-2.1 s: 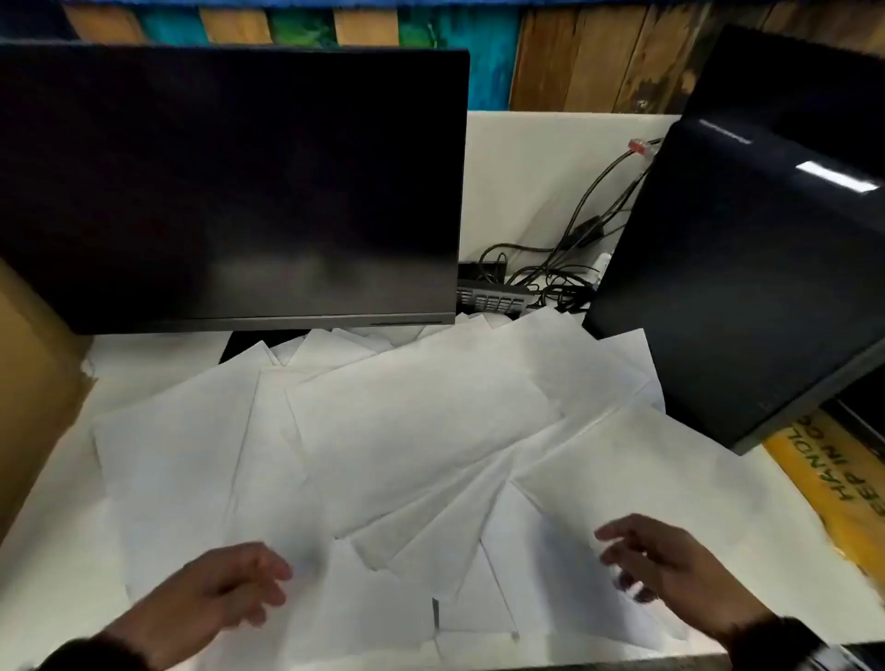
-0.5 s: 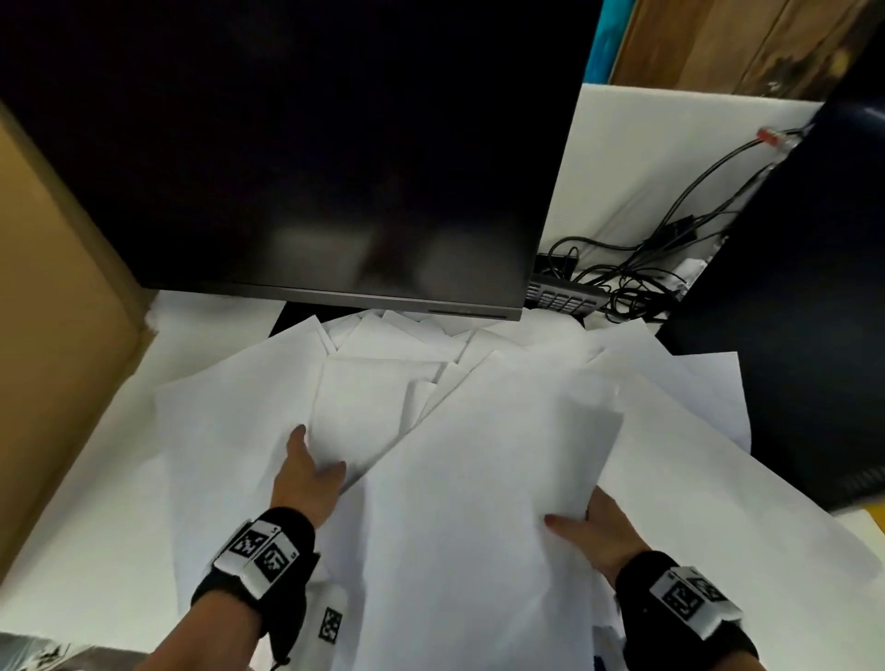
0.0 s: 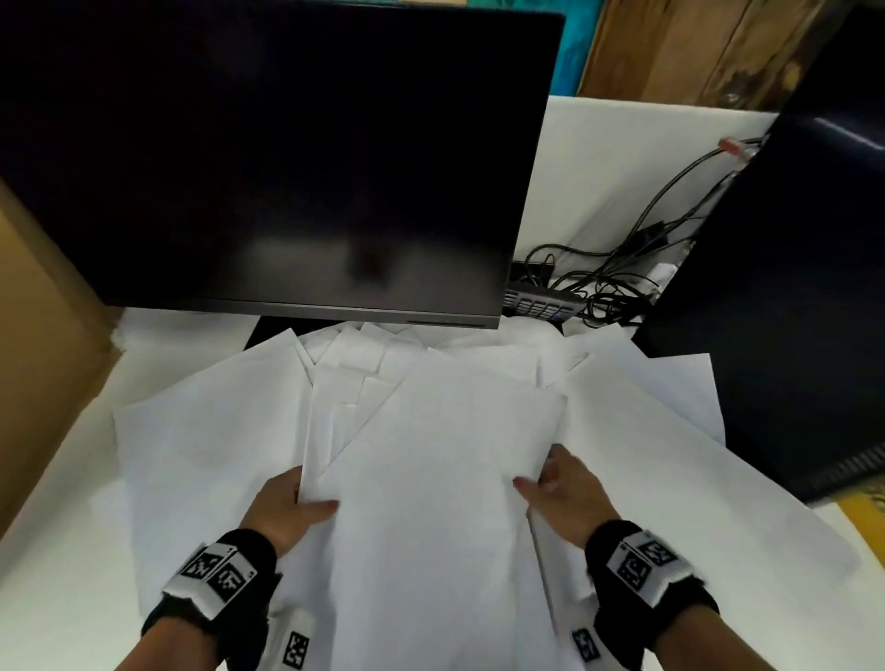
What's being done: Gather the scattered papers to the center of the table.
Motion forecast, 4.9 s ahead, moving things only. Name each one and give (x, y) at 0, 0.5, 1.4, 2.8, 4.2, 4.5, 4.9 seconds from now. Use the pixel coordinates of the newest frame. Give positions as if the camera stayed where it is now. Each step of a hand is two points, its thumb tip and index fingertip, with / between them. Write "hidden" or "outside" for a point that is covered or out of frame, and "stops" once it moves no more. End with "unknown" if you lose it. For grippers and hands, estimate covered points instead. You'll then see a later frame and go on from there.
stack of white papers: (431, 505) (429, 490) (458, 516) (502, 506) (489, 492) (491, 492) (481, 490)
small bundle of white sheets: (210, 457) (210, 457) (210, 457) (203, 445) (232, 439) stops
left hand: (346, 509)/(336, 486) (351, 500)/(346, 484) (379, 504)/(368, 485) (310, 511)/(255, 465) (283, 466)/(268, 444) (330, 435)/(330, 411) (342, 498)/(348, 476)
right hand: (515, 477)/(529, 452) (647, 473)/(682, 460) (563, 487)/(568, 482) (562, 523)/(562, 521) (565, 531)/(565, 534) stops

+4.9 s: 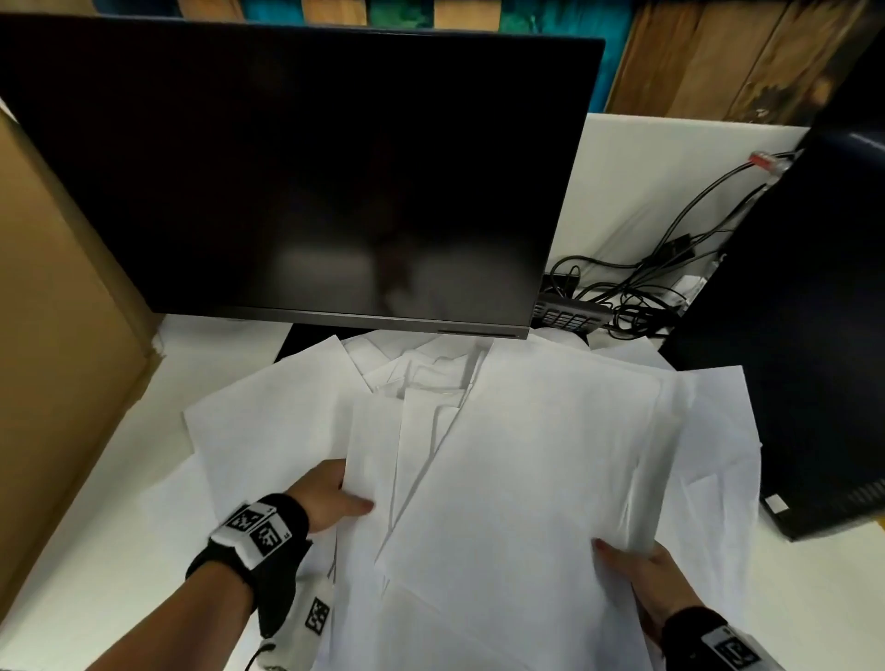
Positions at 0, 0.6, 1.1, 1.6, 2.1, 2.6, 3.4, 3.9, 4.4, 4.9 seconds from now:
stack of white papers: (512, 498) (474, 521) (448, 521) (459, 529) (459, 537) (461, 536) (473, 527) (463, 526) (464, 528) (463, 536)
small bundle of white sheets: hidden hidden hidden hidden hidden (660, 505) (659, 525) (660, 508) (667, 522) (710, 487)
left hand: (374, 503)/(379, 482) (410, 526)/(399, 502) (367, 532)/(366, 525) (382, 544)/(380, 532) (383, 547)/(384, 537) (390, 545)/(392, 531) (402, 544)/(399, 537) (390, 549)/(392, 538) (394, 546)/(394, 532) (394, 542)/(393, 535)
right hand: (594, 544)/(594, 550) (537, 553)/(539, 528) (655, 511)/(687, 496) (629, 515)/(644, 509) (647, 519)/(651, 524) (574, 541)/(559, 524) (663, 536)/(681, 528) (667, 540)/(680, 543) (669, 539)/(680, 528) (817, 533)/(790, 494)

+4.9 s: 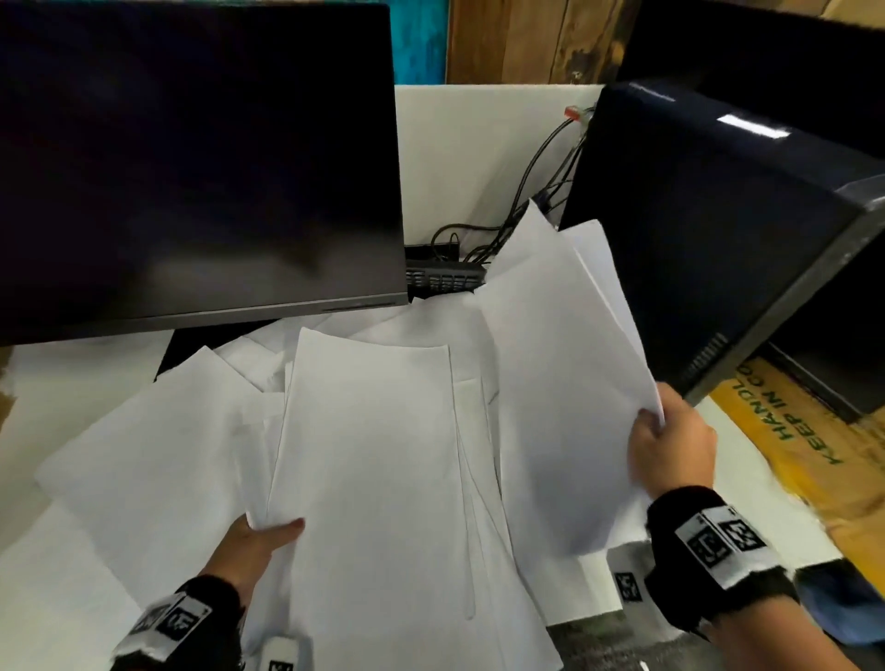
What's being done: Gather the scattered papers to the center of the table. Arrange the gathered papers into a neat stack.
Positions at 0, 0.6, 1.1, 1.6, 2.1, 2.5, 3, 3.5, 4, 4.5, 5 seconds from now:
stack of white papers: (376, 498) (364, 541) (396, 514) (419, 489) (451, 488) (457, 482) (468, 474) (472, 466) (469, 466) (469, 469) (465, 478)
small bundle of white sheets: (567, 394) (491, 399) hidden hidden hidden hidden hidden hidden hidden hidden hidden
small bundle of white sheets: (155, 468) (155, 468) (155, 468) (155, 468) (192, 494) (214, 485) (216, 484) (279, 494) (296, 494) (292, 483) (293, 484)
left hand: (307, 521)/(304, 514) (308, 522)/(302, 512) (340, 517)/(316, 500) (353, 538)/(338, 503) (218, 525)/(154, 515) (159, 527)/(101, 498) (128, 494)/(123, 501) (310, 399)/(303, 357) (316, 415)/(317, 422) (331, 441)/(289, 430) (291, 482)/(290, 471)
right hand: (649, 411)/(630, 387) (561, 424)/(559, 391) (471, 484)/(472, 471) (483, 482)/(479, 456) (517, 476)/(519, 468) (520, 479)/(523, 467) (531, 477)/(530, 465) (533, 484)/(531, 475) stops

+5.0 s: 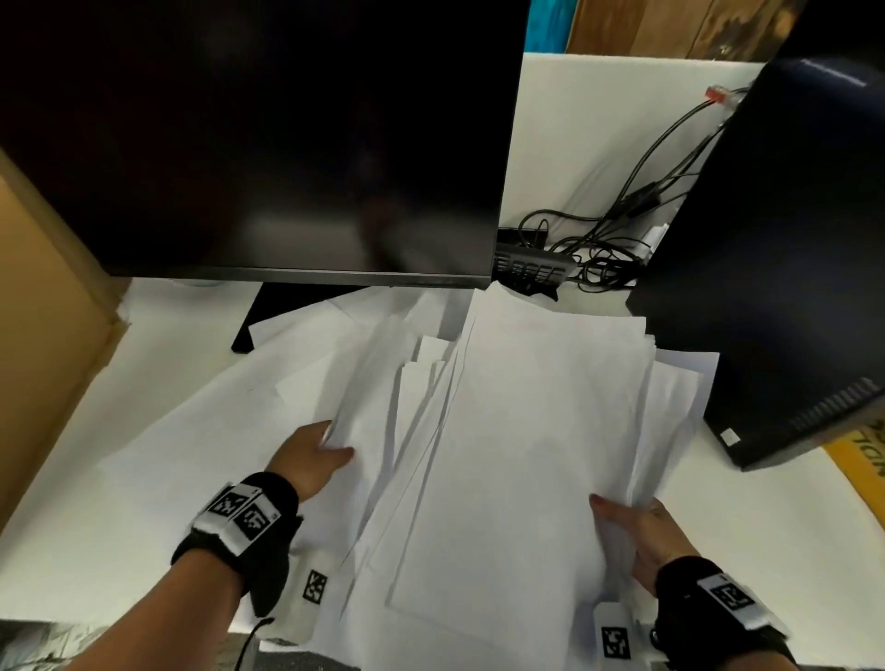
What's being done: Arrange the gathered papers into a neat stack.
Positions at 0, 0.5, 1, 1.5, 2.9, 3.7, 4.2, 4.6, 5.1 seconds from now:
stack of white papers: (519, 477) (515, 477) (612, 448) (504, 447) (521, 445) stops
small bundle of white sheets: (353, 450) (317, 464) (504, 367) hidden hidden hidden hidden hidden hidden
small bundle of white sheets: hidden hidden (143, 506) (143, 506) (311, 415) (349, 417) (347, 415) (343, 414) (300, 445)
left hand: (351, 447)/(351, 436) (252, 419)/(264, 413) (381, 374)/(395, 361) (428, 441)/(365, 387) (332, 382)/(313, 380) (351, 334)/(325, 310) (350, 343)/(342, 325) (346, 346)/(331, 352) (248, 389)/(243, 391)
right hand: (588, 500)/(590, 488) (582, 499)/(586, 496) (571, 494)/(585, 484) (611, 466)/(594, 459) (588, 482)/(591, 472) (580, 494)/(580, 486) stops

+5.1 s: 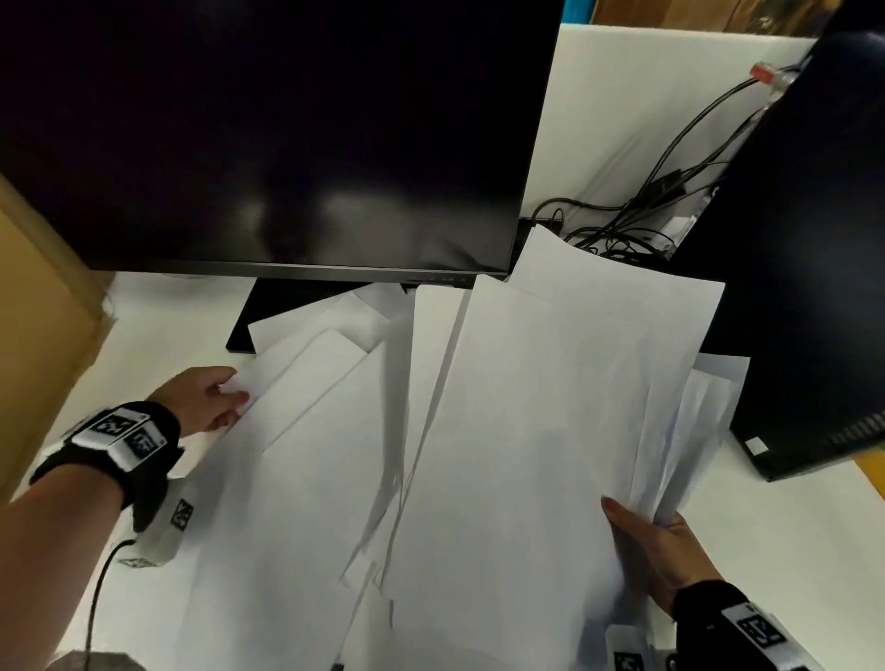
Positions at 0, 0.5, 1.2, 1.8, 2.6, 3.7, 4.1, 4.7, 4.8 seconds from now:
stack of white papers: (539, 457) (538, 456) (540, 457) (539, 459) (528, 466) (574, 484) (531, 463) (516, 476) (516, 465)
small bundle of white sheets: (304, 463) (322, 460) (344, 428) (339, 437) (334, 482) (409, 371) (511, 458) hidden hidden
left hand: (245, 393)/(240, 394) (297, 424)/(272, 409) (351, 436)/(335, 427) (319, 433)/(302, 422) (311, 473)/(265, 446) (211, 328)/(242, 298) (399, 420)/(399, 406) (324, 499)/(344, 448) (321, 473)/(336, 428)

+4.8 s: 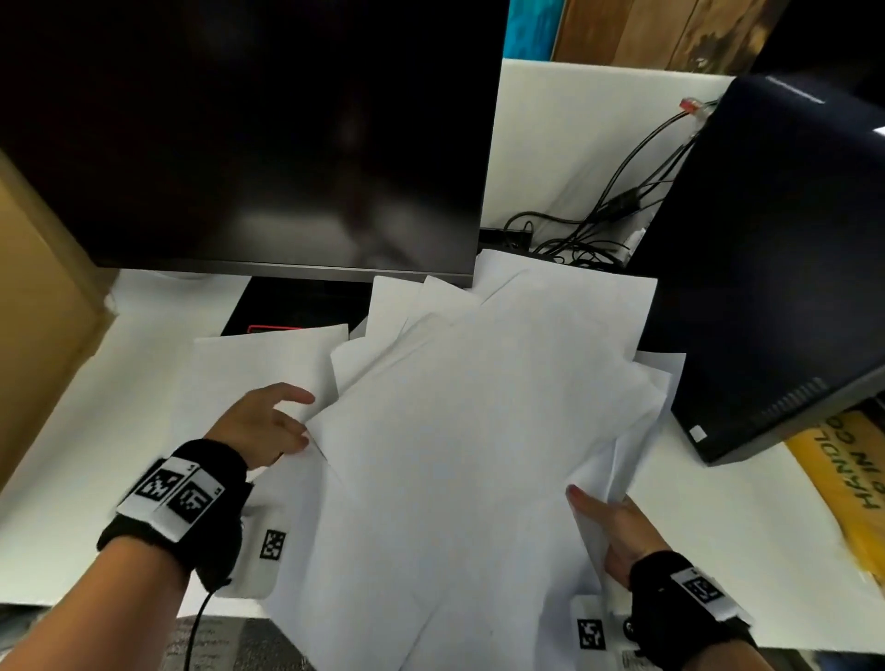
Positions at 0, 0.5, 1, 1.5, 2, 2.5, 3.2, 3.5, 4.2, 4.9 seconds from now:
stack of white papers: (481, 450) (489, 453) (494, 453) (503, 454) (504, 447) (514, 456) (524, 450) (525, 451) (519, 448) (508, 456)
white paper sheet: (235, 394) (235, 394) (235, 394) (235, 394) (235, 394) (235, 394) (300, 410) (311, 419) (337, 421) hidden
left hand: (300, 448)/(315, 409) (317, 388)/(336, 397) (365, 444)/(358, 435) (425, 459)/(399, 424) (400, 431)/(392, 417) (337, 401)/(327, 388) (297, 414)/(287, 411) (314, 425)/(304, 423) (343, 455)/(347, 463) (377, 446)/(358, 434)
right hand: (563, 491)/(559, 483) (570, 495)/(566, 480) (576, 501)/(568, 485) (580, 485)/(563, 482) (644, 447)/(578, 430) (569, 499)/(573, 480) (577, 498)/(568, 484) (578, 497)/(572, 484) (575, 500)/(565, 484) (572, 504)/(565, 485)

